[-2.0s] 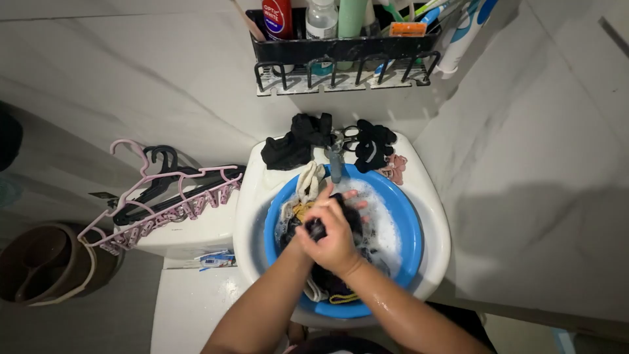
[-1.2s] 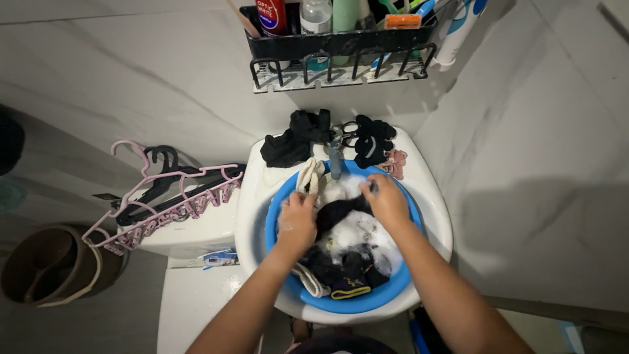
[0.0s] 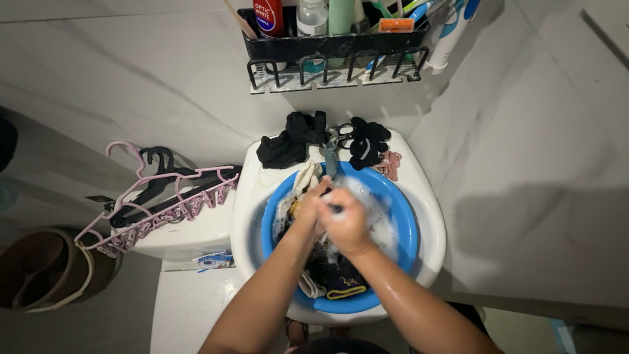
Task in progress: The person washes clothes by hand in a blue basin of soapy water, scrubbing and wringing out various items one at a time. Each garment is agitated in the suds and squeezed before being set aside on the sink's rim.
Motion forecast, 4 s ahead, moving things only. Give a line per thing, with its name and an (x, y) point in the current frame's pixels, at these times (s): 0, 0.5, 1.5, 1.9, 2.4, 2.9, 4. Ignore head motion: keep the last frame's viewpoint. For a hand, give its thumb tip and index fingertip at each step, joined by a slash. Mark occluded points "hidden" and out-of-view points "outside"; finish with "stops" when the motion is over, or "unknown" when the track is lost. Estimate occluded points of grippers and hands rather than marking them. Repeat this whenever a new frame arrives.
black sock: (334, 207) (340, 202) (321, 212) (328, 210) (340, 195) (338, 200) (265, 134)
left hand: (323, 180)/(331, 184) (342, 194)/(345, 195) (330, 232)/(313, 196) (326, 235)/(313, 195) (347, 193)/(339, 180) (325, 178)/(327, 166) (268, 125)/(269, 121)
right hand: (317, 204)/(325, 204) (332, 192)/(336, 195) (331, 187)/(326, 179) (340, 215)/(336, 196) (366, 178)/(342, 177) (341, 191)/(342, 187) (319, 233)/(317, 225)

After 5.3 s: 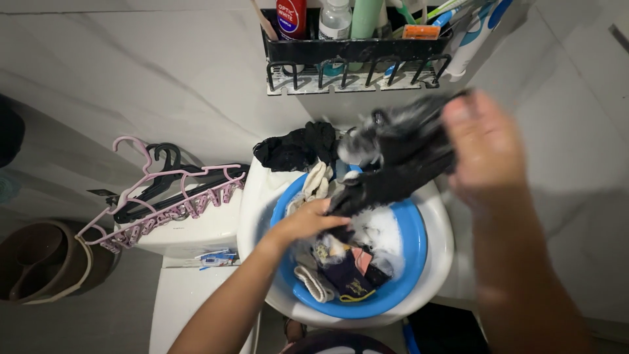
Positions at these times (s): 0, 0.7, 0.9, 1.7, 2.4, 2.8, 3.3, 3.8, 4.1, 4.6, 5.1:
black sock: (403, 157) (341, 213) (340, 205) (333, 210) (336, 219) (330, 219) (324, 222) (330, 220) (324, 220) (337, 222) (341, 222)
left hand: (346, 224)/(349, 217) (338, 209)/(350, 188) (330, 203)/(343, 168) (333, 212)/(338, 214) (324, 222)/(324, 213) (327, 212)/(334, 208) (306, 224)/(316, 212) (324, 229)/(324, 216) (306, 217)/(311, 209) (323, 209)/(333, 204) (336, 200)/(340, 205)
right hand: (454, 103)/(432, 94) (360, 226)/(357, 199) (361, 223)/(359, 203) (342, 230)/(340, 214) (352, 208)/(352, 196) (342, 216)/(342, 194) (334, 215)/(332, 194) (340, 211)/(336, 194) (333, 216)/(327, 188) (339, 214)/(332, 212) (349, 216)/(332, 208)

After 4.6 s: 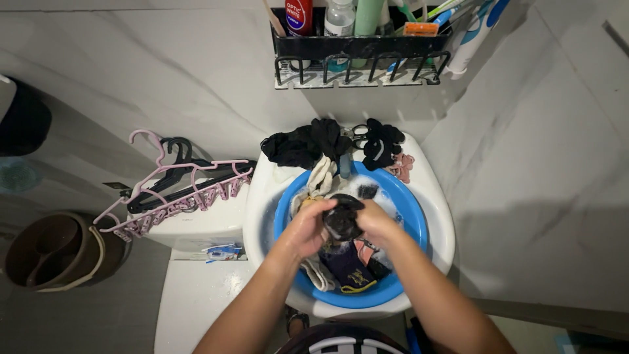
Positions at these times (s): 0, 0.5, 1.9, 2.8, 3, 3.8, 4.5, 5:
black sock: (342, 218) (346, 218) (342, 216) (342, 227) (338, 229) (341, 209) (341, 210) (370, 207)
left hand: (329, 205)/(338, 201) (341, 197)/(345, 202) (334, 210)/(338, 206) (340, 206)/(348, 205) (339, 210)/(349, 211) (315, 190)/(328, 196) (316, 191)/(317, 189) (270, 198)/(273, 202)
right hand: (344, 211)/(338, 210) (355, 212)/(338, 204) (350, 207)/(351, 194) (354, 225)/(335, 213) (345, 236)/(326, 220) (339, 221)/(330, 203) (331, 219)/(328, 208) (366, 221)/(357, 191)

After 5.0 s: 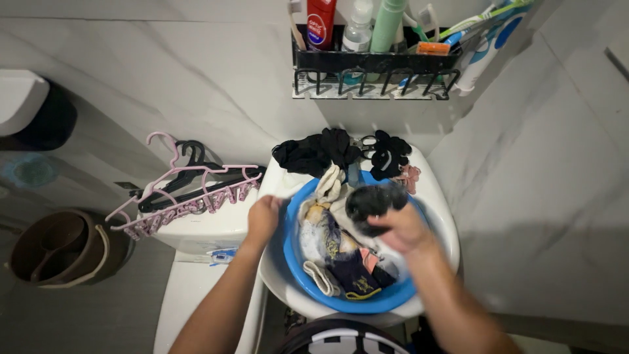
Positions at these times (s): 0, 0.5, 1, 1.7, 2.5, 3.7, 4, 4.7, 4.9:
black sock: (374, 206) (361, 197) (356, 209) (343, 208) (343, 220) (339, 205) (342, 204) (343, 202) (350, 205)
left hand: (276, 198)/(278, 203) (333, 197)/(335, 194) (337, 197)/(334, 199) (279, 192)/(277, 197) (336, 230)/(339, 208) (337, 186)/(347, 182) (336, 185)/(345, 192) (336, 187)/(346, 200) (347, 190)/(355, 206)
right hand: (370, 218)/(361, 190) (353, 198)/(347, 189) (348, 216)/(341, 205) (387, 198)/(397, 197) (363, 237)/(353, 211) (329, 190)/(339, 197) (334, 191)/(343, 201) (336, 186)/(340, 190) (348, 176)/(358, 179)

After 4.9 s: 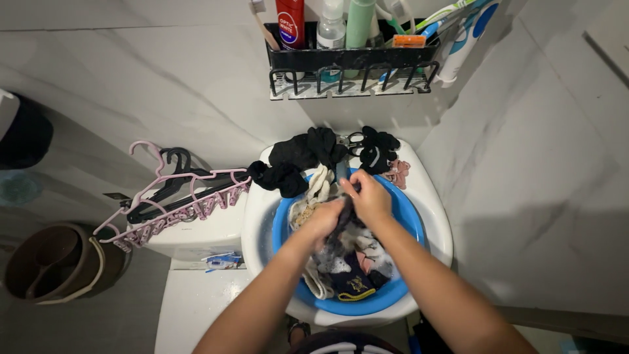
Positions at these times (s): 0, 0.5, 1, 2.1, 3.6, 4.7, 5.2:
black sock: (345, 210) (341, 214) (337, 213) (342, 214) (328, 206) (328, 213) (354, 188)
left hand: (342, 195)/(351, 211) (331, 221)/(331, 225) (339, 204)/(348, 212) (329, 235)/(329, 207) (331, 190)/(340, 188) (329, 187)/(340, 184) (352, 197)/(348, 187)
right hand: (343, 182)/(353, 183) (362, 204)/(363, 198) (327, 200)/(337, 200) (356, 228)/(363, 208) (308, 214)/(320, 187) (306, 204)/(320, 204) (345, 168)/(353, 147)

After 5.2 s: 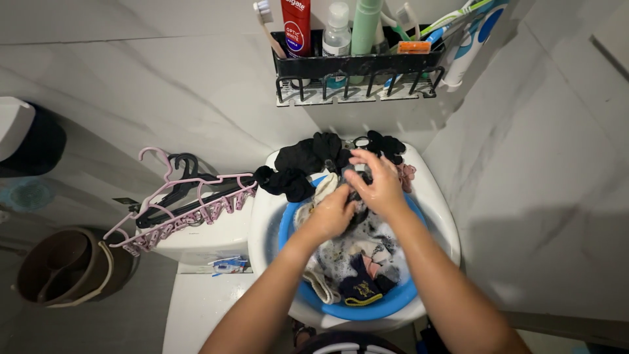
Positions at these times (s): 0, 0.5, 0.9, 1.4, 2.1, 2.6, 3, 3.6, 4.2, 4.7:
black sock: (356, 193) (344, 208) (348, 218) (346, 225) (349, 209) (375, 202) (362, 212) (363, 196) (374, 140) (372, 143)
cream white sock: (325, 188) (325, 188) (325, 188) (325, 188) (325, 188) (325, 188) (325, 188) (325, 188) (324, 172) (338, 204)
left hand: (354, 202)/(350, 191) (332, 193)/(334, 199) (340, 202)/(348, 211) (335, 243)/(338, 216) (352, 223)/(345, 200) (361, 203)/(367, 196) (351, 194)/(358, 199) (336, 190)/(332, 186) (320, 173)/(314, 166) (312, 221)/(317, 207)
right hand: (347, 173)/(354, 152) (357, 179)/(366, 189) (350, 184)/(358, 196) (349, 234)/(355, 213) (345, 218)/(347, 207) (365, 205)/(375, 184) (345, 206)/(350, 197) (396, 171)/(384, 179) (378, 159)/(384, 146) (358, 237)/(362, 202)

